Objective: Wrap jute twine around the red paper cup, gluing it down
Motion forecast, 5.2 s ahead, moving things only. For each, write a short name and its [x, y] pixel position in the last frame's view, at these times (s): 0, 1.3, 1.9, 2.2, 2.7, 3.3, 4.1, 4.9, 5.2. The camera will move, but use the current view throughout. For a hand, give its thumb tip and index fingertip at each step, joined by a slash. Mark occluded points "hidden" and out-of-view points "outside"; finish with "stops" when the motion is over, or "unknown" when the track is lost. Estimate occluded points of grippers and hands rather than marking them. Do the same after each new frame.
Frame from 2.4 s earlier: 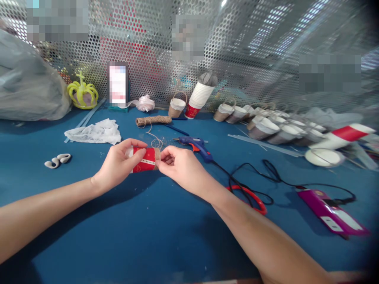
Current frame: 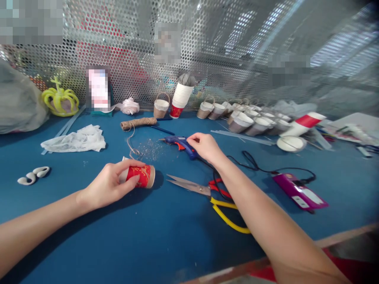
blue hot glue gun: [182, 144] [189, 135] [182, 168] [182, 172] [182, 174] [183, 174] [183, 172] [181, 168] [179, 166]
right hand: [188, 142]/[187, 144] [183, 148]/[185, 150] [176, 180]/[182, 187] [178, 181]/[184, 187] [178, 184]/[184, 188] [178, 183]/[183, 186] [178, 181]/[185, 185] [178, 177]/[191, 185] [177, 175]/[189, 183]

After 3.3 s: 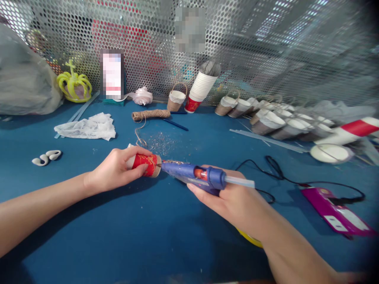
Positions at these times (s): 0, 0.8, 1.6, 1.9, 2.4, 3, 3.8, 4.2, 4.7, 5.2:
blue hot glue gun: [199, 175] [200, 173] [198, 168] [195, 166] [198, 170] [200, 172] [201, 175] [201, 177] [198, 181] [198, 180]
left hand: [145, 166]/[149, 156] [145, 167]/[151, 158] [144, 171]/[153, 161] [145, 172]/[154, 162] [143, 171]/[152, 160] [144, 170]/[153, 160] [145, 170]/[153, 160] [146, 170]/[154, 160] [145, 168]/[150, 158] [144, 168]/[150, 157]
right hand: [190, 183]/[196, 187] [191, 181]/[199, 187] [192, 177]/[206, 188] [191, 175]/[204, 185] [195, 177]/[202, 187] [193, 180]/[200, 188] [194, 184]/[197, 190] [194, 185]/[200, 192] [193, 190]/[200, 197] [194, 189]/[201, 195]

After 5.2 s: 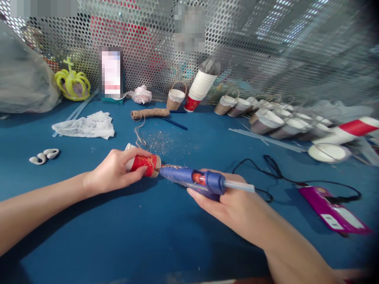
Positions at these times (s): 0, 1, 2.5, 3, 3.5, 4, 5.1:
blue hot glue gun: [197, 179] [198, 166] [195, 165] [196, 165] [201, 173] [198, 178] [197, 136]
left hand: [143, 167]/[149, 156] [145, 175]/[152, 166] [144, 176]/[152, 169] [145, 176]/[153, 168] [144, 173]/[154, 162] [143, 169]/[151, 158] [143, 173]/[151, 165]
right hand: [192, 188]/[200, 194] [192, 176]/[206, 188] [191, 175]/[206, 186] [192, 176]/[208, 189] [196, 182]/[209, 195] [194, 188]/[202, 197] [192, 137]/[195, 146]

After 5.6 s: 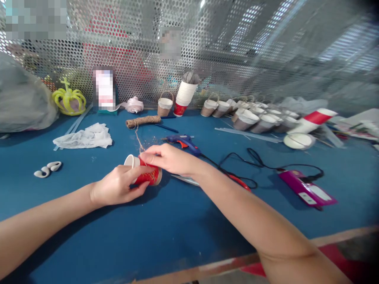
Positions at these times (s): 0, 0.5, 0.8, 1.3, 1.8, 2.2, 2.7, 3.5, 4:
red paper cup: [144, 172] [145, 172] [146, 175] [147, 176] [146, 177] [147, 177] [146, 176] [145, 175] [141, 161]
jute twine strand: [141, 145] [162, 150] [164, 151] [164, 152] [163, 152] [161, 151] [158, 152] [153, 152] [150, 143]
left hand: [145, 181]/[151, 175] [147, 172]/[149, 160] [149, 173]/[150, 162] [149, 176]/[151, 165] [146, 179]/[152, 168] [145, 181]/[153, 172] [145, 183]/[152, 174] [146, 181]/[152, 173] [142, 170]/[144, 162]
right hand: [139, 158]/[143, 166] [157, 141]/[163, 146] [158, 142]/[165, 147] [157, 144]/[164, 149] [155, 147]/[161, 152] [153, 151]/[161, 155] [151, 154]/[159, 159] [148, 158]/[157, 162] [159, 142]/[161, 159]

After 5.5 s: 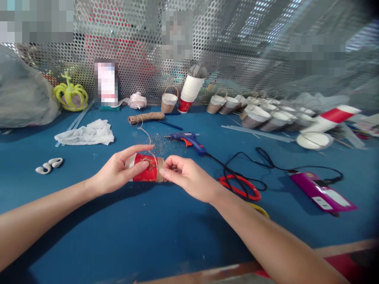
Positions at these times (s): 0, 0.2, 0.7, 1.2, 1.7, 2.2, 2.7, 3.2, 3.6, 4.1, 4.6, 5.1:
blue hot glue gun: [190, 140] [190, 140] [190, 140] [189, 137] [200, 152] [196, 170] [195, 173] [194, 177] [195, 176] [196, 169] [192, 164] [196, 170]
left hand: [147, 163]/[154, 151] [148, 163]/[153, 161] [148, 163]/[147, 162] [146, 165]/[147, 162] [145, 163]/[146, 161] [147, 163]/[147, 160] [147, 162]/[147, 160] [146, 162]/[146, 159] [146, 163]/[147, 160] [145, 166]/[149, 161] stops
right hand: [160, 171]/[168, 175] [158, 173]/[166, 177] [195, 130]/[194, 135] [191, 146]/[191, 143] [187, 167]/[187, 166] [188, 182]/[205, 196] [187, 183]/[199, 189] [187, 186]/[195, 189] [188, 186]/[195, 190] [188, 180]/[201, 195] [184, 176]/[203, 190] [191, 180]/[193, 191]

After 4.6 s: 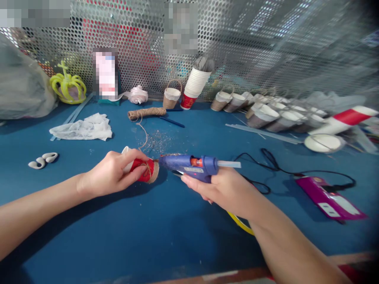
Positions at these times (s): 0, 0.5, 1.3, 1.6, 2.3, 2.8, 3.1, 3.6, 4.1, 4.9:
blue hot glue gun: [193, 166] [196, 172] [197, 177] [197, 174] [197, 180] [197, 179] [195, 181] [198, 172] [193, 167] [194, 168]
left hand: [143, 166]/[146, 163] [143, 165]/[147, 161] [143, 166]/[146, 161] [143, 166]/[146, 161] [143, 165]/[146, 161] [143, 165]/[146, 161] [143, 165]/[146, 160] [143, 168]/[148, 164] [144, 173]/[148, 173] [145, 176]/[148, 175]
right hand: [184, 177]/[203, 193] [190, 181]/[193, 193] [189, 188]/[202, 196] [188, 186]/[202, 196] [189, 190]/[196, 194] [188, 189]/[198, 195] [188, 191]/[197, 196] [189, 184]/[200, 198] [186, 178]/[207, 196] [188, 180]/[201, 191]

